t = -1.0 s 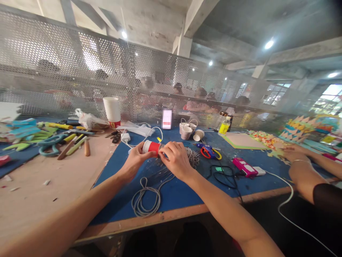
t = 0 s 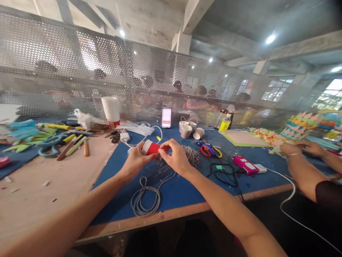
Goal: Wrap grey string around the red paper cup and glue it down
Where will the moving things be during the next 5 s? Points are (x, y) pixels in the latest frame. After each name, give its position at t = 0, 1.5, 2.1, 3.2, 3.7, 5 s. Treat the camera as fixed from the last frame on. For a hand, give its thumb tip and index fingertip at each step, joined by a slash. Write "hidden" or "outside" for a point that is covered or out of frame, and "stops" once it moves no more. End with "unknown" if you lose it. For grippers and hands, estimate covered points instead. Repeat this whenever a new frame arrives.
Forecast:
grey string: (168, 173) (168, 175) (168, 174) (168, 174) (173, 165) (174, 164)
right hand: (161, 150)/(162, 149) (162, 154)/(160, 148) (163, 151)/(161, 145) (163, 153)/(160, 148) (168, 147)/(160, 146) (166, 146)/(166, 148)

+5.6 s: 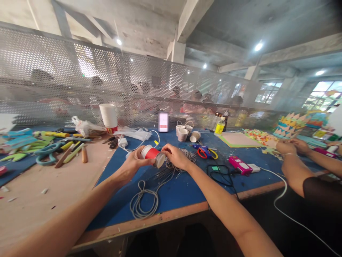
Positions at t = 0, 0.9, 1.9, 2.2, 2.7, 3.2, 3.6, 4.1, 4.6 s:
red paper cup: (153, 156) (148, 150) (151, 153) (153, 156) (152, 156) (152, 156) (152, 156) (146, 151) (142, 148)
grey string: (171, 167) (165, 176) (169, 168) (171, 167) (171, 168) (172, 173) (172, 175) (173, 179) (178, 176)
left hand: (156, 160)/(153, 153) (153, 154)/(148, 150) (149, 149)/(150, 151) (150, 151)/(151, 153) (151, 155)/(152, 153) (152, 158)/(154, 153) (151, 158)/(153, 152) (147, 152)/(145, 150) (145, 150)/(142, 147)
right hand: (162, 151)/(161, 152) (158, 156)/(154, 154) (163, 149)/(160, 143) (161, 156)/(155, 148) (164, 151)/(162, 148) (164, 152)/(162, 152) (164, 151)/(162, 150) (162, 154)/(159, 156) (162, 155)/(160, 154)

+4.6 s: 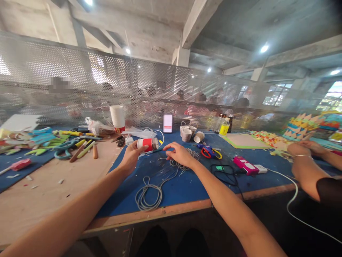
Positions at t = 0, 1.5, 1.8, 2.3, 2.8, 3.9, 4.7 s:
blue hot glue gun: (207, 150) (207, 145) (194, 132) (173, 135) (168, 145) stops
right hand: (166, 153)/(164, 152) (206, 146)/(208, 151) (193, 139)/(193, 139) (169, 142)/(169, 142) (165, 151)/(169, 150) stops

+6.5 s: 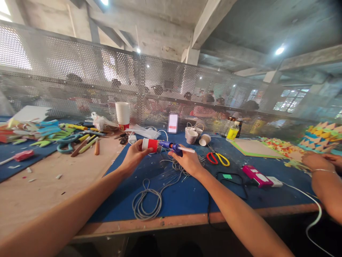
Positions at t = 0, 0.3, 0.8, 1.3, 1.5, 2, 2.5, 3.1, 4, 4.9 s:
red paper cup: (152, 146) (154, 146) (147, 142) (150, 144) (151, 144) (152, 147) (156, 148) (159, 153) (161, 155) (162, 155)
grey string: (178, 167) (178, 167) (178, 167) (178, 167) (178, 167) (178, 167) (173, 171) (172, 173) (176, 172) (177, 171)
blue hot glue gun: (172, 147) (173, 146) (182, 136) (191, 143) (204, 147) (218, 155) (215, 155) stops
left hand: (154, 148)/(151, 145) (156, 150)/(153, 145) (150, 143)/(147, 140) (152, 146)/(150, 142) (153, 148)/(151, 143) (154, 148)/(152, 145) (156, 151)/(156, 147) (162, 157)/(160, 152) (162, 159)/(162, 153) (162, 160)/(162, 154)
right hand: (170, 153)/(175, 151) (170, 152)/(174, 149) (182, 141)/(182, 140) (193, 148)/(195, 144) (208, 151)/(209, 148) (214, 151)/(216, 150) (167, 154)/(167, 150) (168, 147)/(168, 149) (170, 147)/(172, 149) (171, 148)/(172, 150)

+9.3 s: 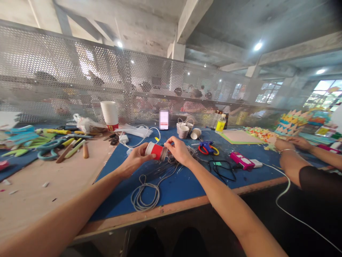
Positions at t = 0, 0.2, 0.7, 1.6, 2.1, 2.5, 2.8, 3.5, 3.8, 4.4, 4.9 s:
red paper cup: (157, 151) (157, 151) (157, 151) (157, 152) (155, 149) (153, 147) (152, 148) (150, 145) (148, 143) (150, 143) (152, 144)
grey string: (172, 161) (172, 161) (172, 161) (172, 162) (172, 160) (172, 160) (173, 161) (172, 163) (172, 163) (184, 157) (184, 157)
left hand: (158, 155)/(155, 152) (158, 155)/(156, 151) (158, 155)/(156, 152) (158, 156)/(156, 152) (156, 153)/(154, 149) (155, 153)/(154, 147) (151, 148)/(154, 145) (151, 147)/(152, 144) (149, 146)/(151, 141) (149, 148)/(151, 143) (150, 149)/(152, 144)
right hand: (165, 144)/(167, 145) (165, 144)/(167, 146) (164, 145)/(166, 146) (164, 145)/(166, 147) (168, 138)/(164, 145) (162, 144)/(162, 146) (161, 146)/(161, 141) (161, 146)/(163, 146) (159, 148)/(161, 154) (212, 135)/(209, 137) (205, 146)/(209, 145)

